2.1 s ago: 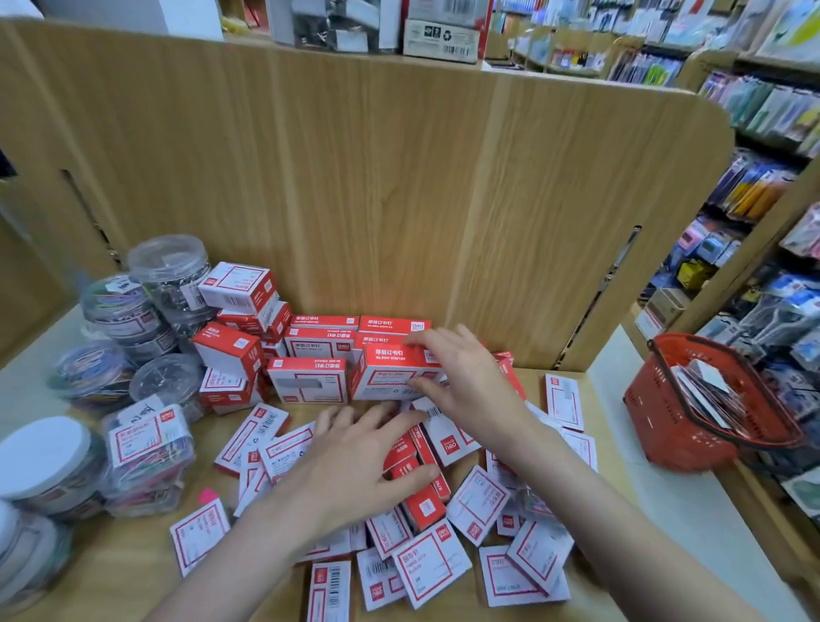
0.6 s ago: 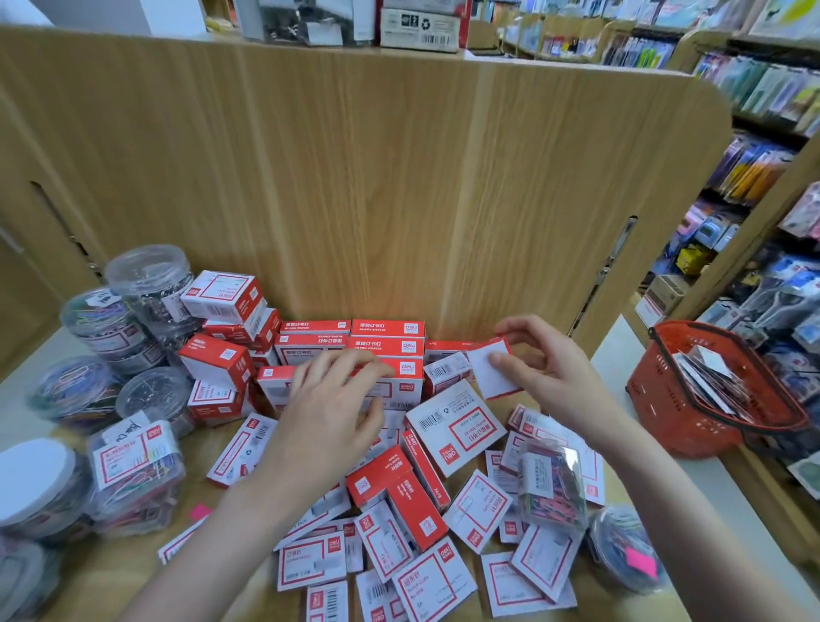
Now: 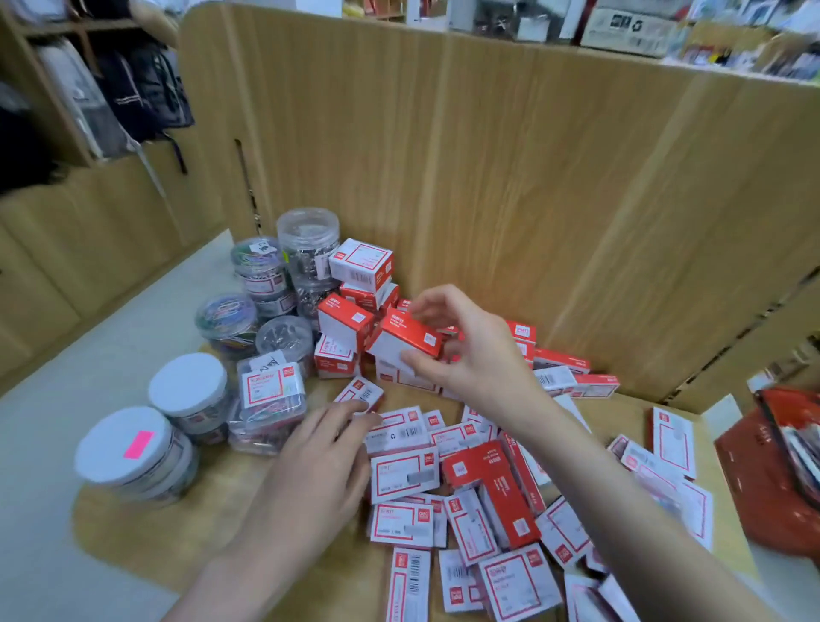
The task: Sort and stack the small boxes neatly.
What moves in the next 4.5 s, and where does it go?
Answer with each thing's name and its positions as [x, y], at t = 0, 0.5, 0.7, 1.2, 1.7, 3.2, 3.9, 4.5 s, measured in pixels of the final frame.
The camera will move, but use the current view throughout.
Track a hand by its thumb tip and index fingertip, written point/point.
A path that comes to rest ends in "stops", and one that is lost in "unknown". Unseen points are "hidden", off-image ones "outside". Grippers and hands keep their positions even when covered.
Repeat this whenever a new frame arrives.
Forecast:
small red-white clip box: [405, 340] [348, 382] [343, 386] [332, 388] stops
flat red-white staple box: [359, 394] [359, 394] [359, 394] [359, 394] [365, 407] [661, 363] [616, 411] [609, 411]
left hand: [364, 445]/[376, 421] [355, 469]/[372, 422] [347, 474]/[361, 419] [343, 478]/[343, 435] [350, 483]/[357, 397] [489, 395]/[504, 365] [521, 398]/[532, 370] [538, 402]/[547, 389]
right hand: [399, 356]/[408, 314] [358, 397]/[360, 379] [362, 402]/[356, 393] [395, 388]/[354, 381] [390, 395]/[360, 383] [650, 400]/[694, 368] [632, 408]/[635, 398] [613, 415]/[611, 395]

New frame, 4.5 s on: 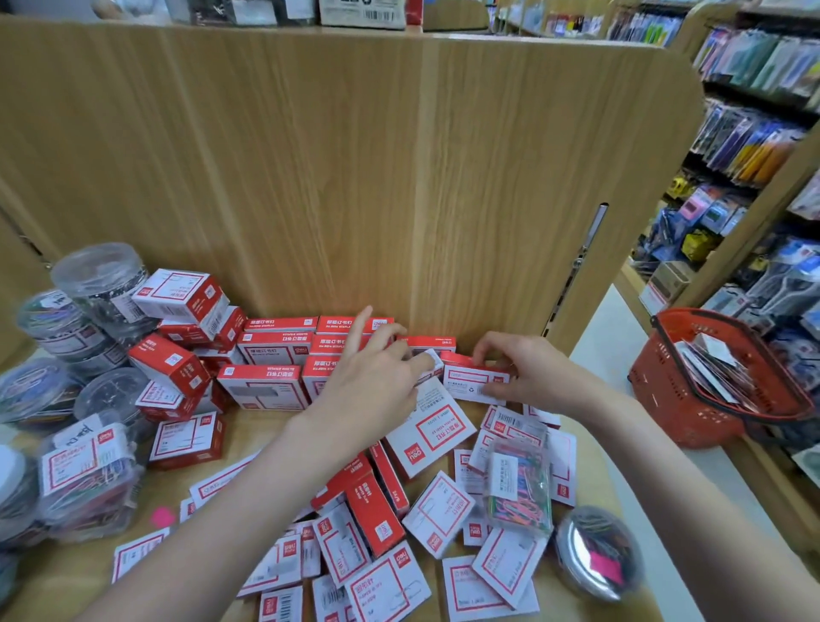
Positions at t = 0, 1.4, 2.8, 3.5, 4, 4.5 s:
flat red-white staple box: [475, 382] [426, 351] stops
small red-white clip box: [430, 363] [430, 363] [280, 398] [171, 467] stops
pair of red-white staple boxes: [275, 494] [275, 494] [275, 494] [275, 494] [275, 487] [342, 390]
left hand: [406, 392]/[414, 376] [394, 386]/[400, 352] [226, 452]/[245, 405] [130, 556]/[162, 530] [137, 563]/[166, 523] [172, 515]/[208, 482]
right hand: [478, 386]/[473, 367] [464, 345]/[455, 341] [293, 421]/[293, 373] [210, 439]/[206, 415] [255, 512]/[232, 458] [324, 419]/[331, 374]

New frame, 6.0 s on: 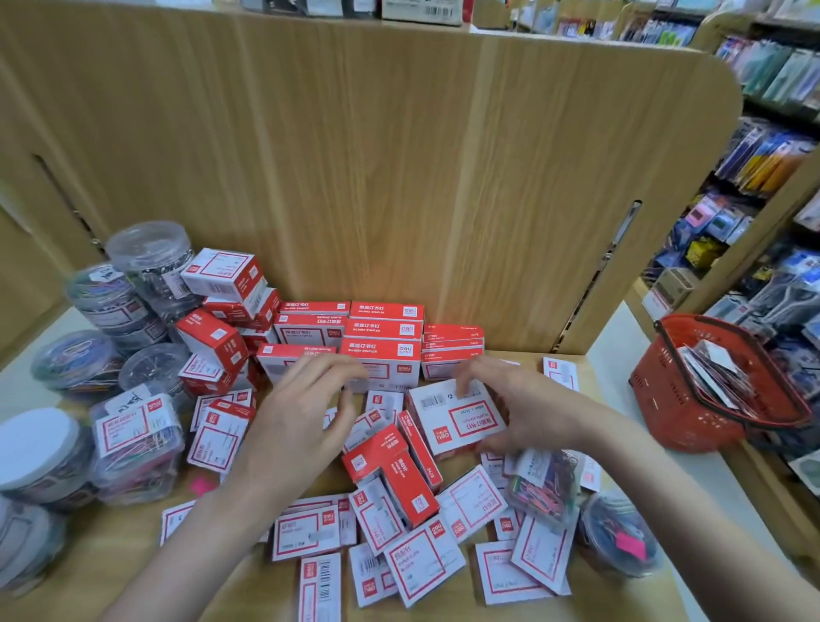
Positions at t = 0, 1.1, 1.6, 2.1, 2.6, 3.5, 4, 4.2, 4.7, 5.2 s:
large red-white stapler box: [456, 414] [401, 377] [391, 385] stops
tiny red-white staple box: hidden hidden hidden [505, 370] [529, 353] [517, 361] [510, 365] stops
flat red-white staple box: [560, 375] [560, 375] [560, 375] [560, 375] [560, 375] [470, 385] [458, 386] stops
clear rectangular box of colored paper clips: [545, 481] [545, 481] [545, 481] [545, 481] [545, 481] [545, 481] [545, 481] [545, 481] [523, 408] [342, 372]
left hand: [351, 385]/[367, 375] [368, 409]/[355, 369] [357, 377]/[365, 362] [386, 384]/[404, 375] [410, 373]/[424, 372] [397, 361]/[413, 341] [382, 385]/[398, 364] [391, 396]/[410, 379] [391, 403]/[411, 386] [216, 440]/[248, 413]
right hand: [476, 443]/[458, 392] [408, 390]/[401, 356] [456, 373]/[453, 365] [504, 377]/[500, 355] [531, 364]/[551, 354] [473, 404]/[458, 369] [482, 380]/[487, 358] [523, 423]/[535, 393] [490, 442]/[503, 358] [327, 403]/[340, 338]

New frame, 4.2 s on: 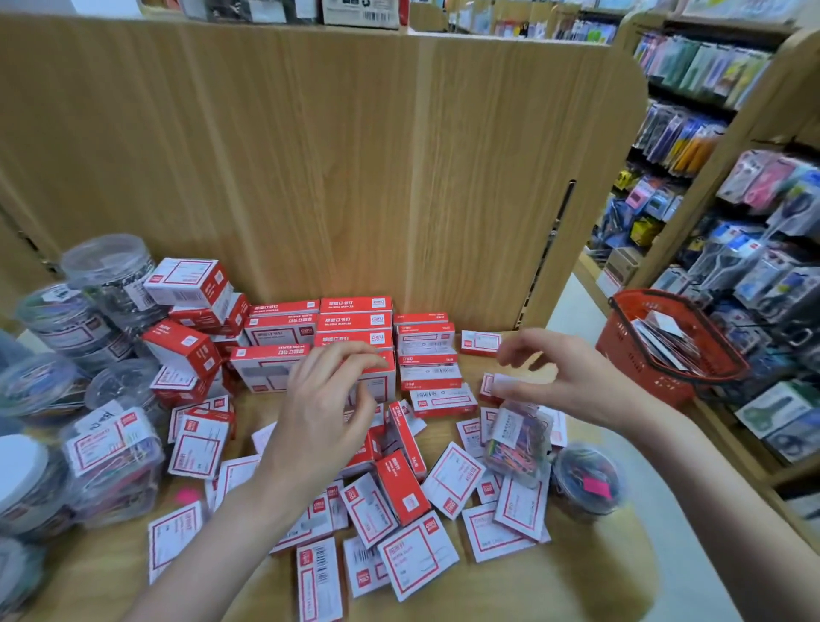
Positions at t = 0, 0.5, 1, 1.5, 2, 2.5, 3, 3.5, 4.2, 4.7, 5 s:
clear rectangular box of colored paper clips: [518, 440] [487, 375] [318, 361] [89, 427] stops
bunch of flat staple boxes: [234, 481] [234, 481] [234, 481] [234, 481] [234, 481] [234, 491] [308, 435] [360, 425] [445, 348] [435, 380] [435, 383]
left hand: [365, 381]/[382, 365] [366, 387]/[384, 371] [196, 442]/[226, 414] [13, 528]/[21, 480] [181, 584]/[179, 522] [185, 586]/[182, 520] [272, 487]/[266, 447] [340, 435]/[345, 395] [345, 386]/[358, 366] [342, 390]/[354, 374] [354, 377]/[366, 364]
right hand: [489, 391]/[498, 364] [461, 410]/[465, 332] [304, 392]/[310, 331] [77, 471]/[86, 414] [232, 550]/[237, 488] [237, 541]/[226, 482] [298, 491]/[295, 435] [361, 431]/[341, 380] [446, 353]/[463, 329] [451, 369]/[451, 351] [439, 390]/[440, 355]

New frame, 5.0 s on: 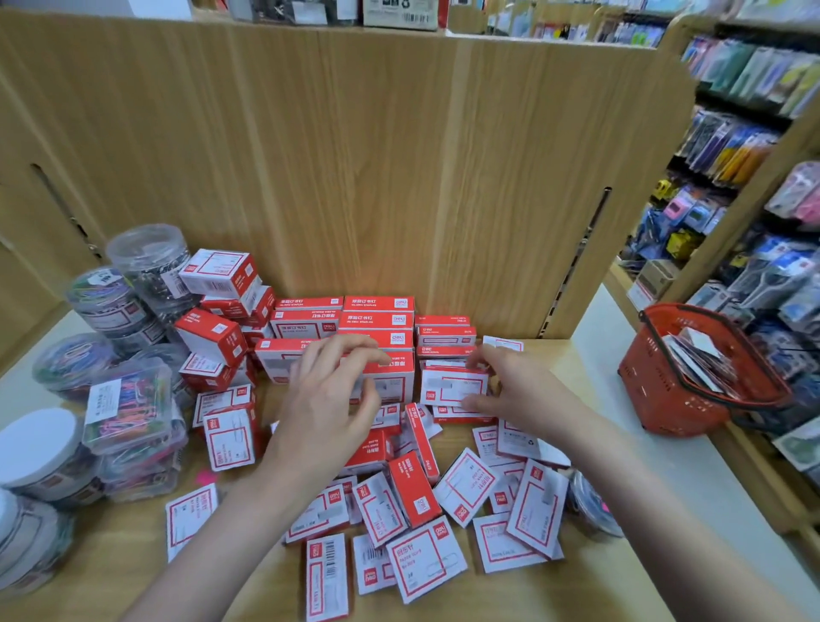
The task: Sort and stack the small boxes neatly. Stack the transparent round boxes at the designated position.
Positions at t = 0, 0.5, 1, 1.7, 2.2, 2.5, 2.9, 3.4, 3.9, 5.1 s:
bunch of flat staple boxes: [454, 387] [468, 426] [459, 435] stops
flat red-white staple box: hidden [449, 372] [446, 346] [460, 361] [493, 315] [448, 337] [443, 346] stops
left hand: [373, 375]/[386, 363] [389, 374]/[403, 362] [408, 363]/[417, 355] [397, 348]/[418, 353] [433, 350]/[433, 359] [429, 356]/[429, 364] [427, 354]/[421, 356] [425, 359]/[417, 365] [428, 362]/[432, 351] [419, 394]/[430, 383]
right hand: [458, 394]/[460, 359] [487, 433]/[493, 403] [468, 360]/[457, 351] [469, 371]/[466, 349] [512, 294]/[503, 321] [461, 336]/[464, 333] [464, 347]/[477, 333] [454, 380]/[439, 344] [469, 361]/[464, 348] [529, 412]/[533, 382]

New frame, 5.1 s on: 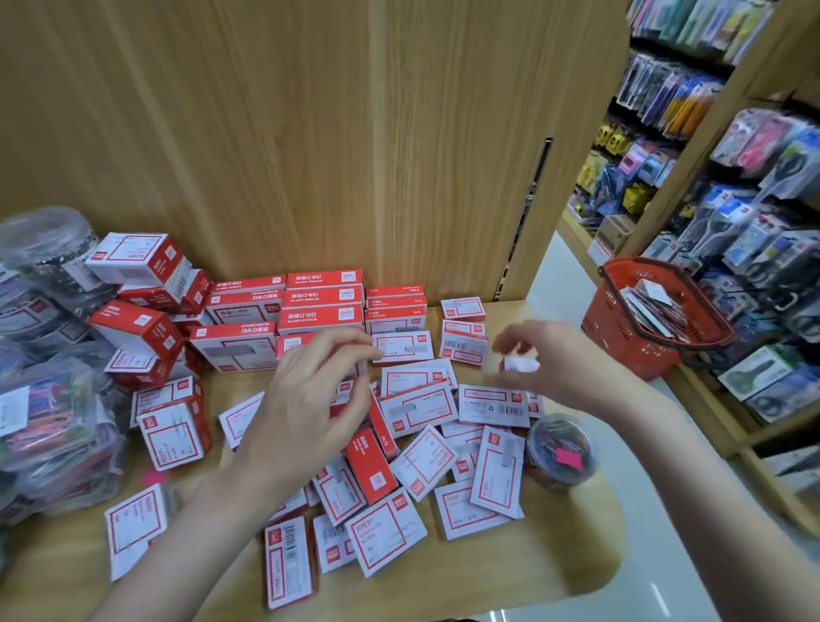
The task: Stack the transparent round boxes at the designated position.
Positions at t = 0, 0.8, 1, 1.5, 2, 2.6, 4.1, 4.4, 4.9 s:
flat staple box with barcode: [493, 405] [462, 330] [407, 318] [393, 347] stops
transparent round clip box with pink sticker: [561, 450] [561, 450] [561, 450] [561, 450] [487, 357] [127, 327] outside stops
left hand: [365, 369]/[378, 356] [320, 398]/[341, 378] [272, 408]/[296, 385] [319, 412]/[341, 389] [337, 416]/[357, 388] outside outside [86, 537]/[106, 483] [161, 538]/[176, 489]
right hand: [484, 375]/[487, 344] [472, 344]/[475, 325] [416, 326]/[415, 299] [482, 387]/[486, 350] [449, 383]/[466, 313] [120, 379]/[136, 304] [23, 338]/[8, 318] [207, 475]/[216, 446] [242, 478]/[234, 439]

